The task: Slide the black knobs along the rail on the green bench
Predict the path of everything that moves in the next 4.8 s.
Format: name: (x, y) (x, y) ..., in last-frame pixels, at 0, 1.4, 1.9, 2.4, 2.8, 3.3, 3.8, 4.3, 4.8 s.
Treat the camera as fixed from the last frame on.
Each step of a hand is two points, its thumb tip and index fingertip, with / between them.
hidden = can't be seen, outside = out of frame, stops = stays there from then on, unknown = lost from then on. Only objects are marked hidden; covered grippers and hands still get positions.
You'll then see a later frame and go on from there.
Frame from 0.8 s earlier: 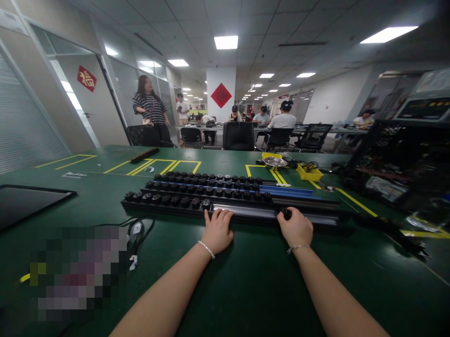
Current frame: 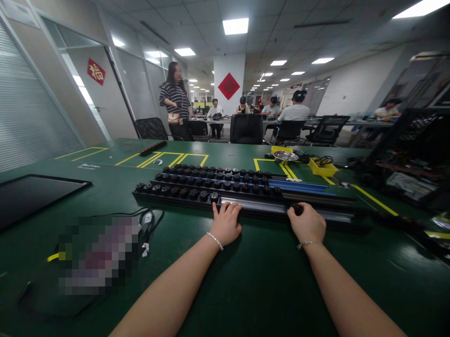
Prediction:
black round knob: (298, 210) (303, 210) (304, 210) (306, 210) (309, 210) (311, 210) (313, 210) (316, 210) (318, 211)
right hand: (292, 208)/(296, 205) (299, 210)/(302, 205) (301, 210)/(304, 206) (303, 210)/(306, 206) (306, 210)/(308, 206) (309, 211)/(311, 206) (311, 211)/(313, 206) (313, 211)/(315, 207) (314, 211)/(317, 207)

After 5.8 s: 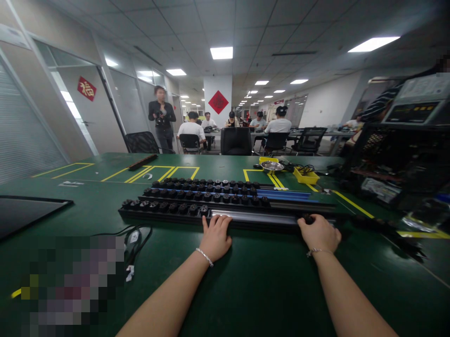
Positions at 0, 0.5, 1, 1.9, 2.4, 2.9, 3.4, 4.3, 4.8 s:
black round knob: (309, 220) (313, 220) (317, 220) (325, 222) (326, 222) (327, 221) (330, 223) (336, 223) (339, 224)
right hand: (303, 218)/(310, 219) (308, 219)/(315, 217) (312, 219)/(317, 216) (320, 221)/(324, 216) (322, 221)/(326, 217) (322, 220)/(326, 216) (320, 219)/(328, 221) (327, 219)/(334, 222) (331, 220)/(336, 223)

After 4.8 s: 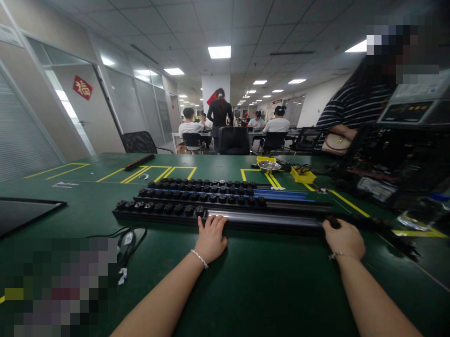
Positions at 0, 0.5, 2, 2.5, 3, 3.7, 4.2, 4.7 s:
left hand: (223, 237)/(228, 219) (223, 237)/(228, 220) (223, 237)/(228, 220) (223, 238)/(228, 219) (212, 223)/(208, 210) (211, 223)/(207, 212) unknown

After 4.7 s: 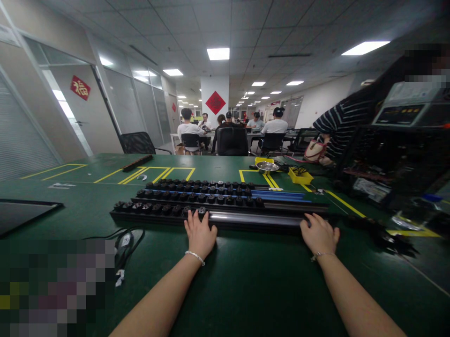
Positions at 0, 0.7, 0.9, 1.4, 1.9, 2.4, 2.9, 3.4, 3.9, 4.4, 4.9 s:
black round knob with silver center: (202, 213) (204, 212) (205, 212) (208, 212) (209, 212) (209, 213) (211, 213) (211, 213) (213, 213) stops
left hand: (212, 226)/(207, 213) (214, 227)/(210, 213) (214, 227)/(209, 213) (217, 228)/(212, 214) (219, 229)/(214, 213) (220, 230)/(214, 213) (221, 231)/(216, 213) (222, 231)/(216, 213) stops

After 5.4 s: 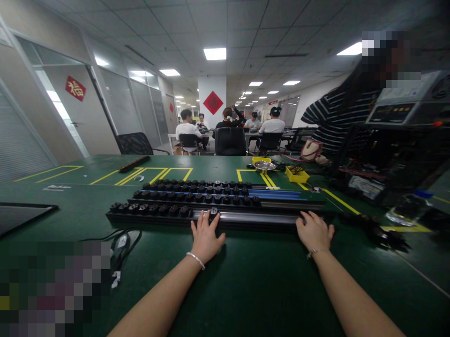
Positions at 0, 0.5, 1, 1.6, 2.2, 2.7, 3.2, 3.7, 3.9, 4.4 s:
black round knob with silver center: (214, 213) (215, 213) (217, 213) (218, 212) (219, 213) (220, 213) (220, 213) (222, 214) stops
right hand: (301, 218)/(301, 213) (301, 218)/(300, 213) (301, 218)/(301, 213) (300, 218)/(301, 213) (300, 218)/(301, 213) (301, 219)/(301, 213) (301, 218)/(300, 213) (301, 219)/(301, 213) (300, 218)/(301, 213) (292, 216)/(292, 209)

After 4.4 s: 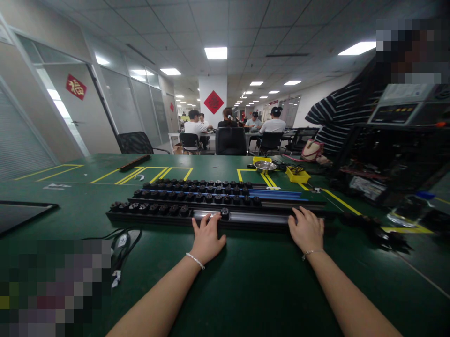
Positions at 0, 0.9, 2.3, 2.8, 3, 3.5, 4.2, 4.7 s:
black round knob with silver center: (225, 213) (228, 214) (232, 214) (233, 214) (234, 214) stops
right hand: (293, 216)/(293, 209) (242, 236)/(234, 219) unknown

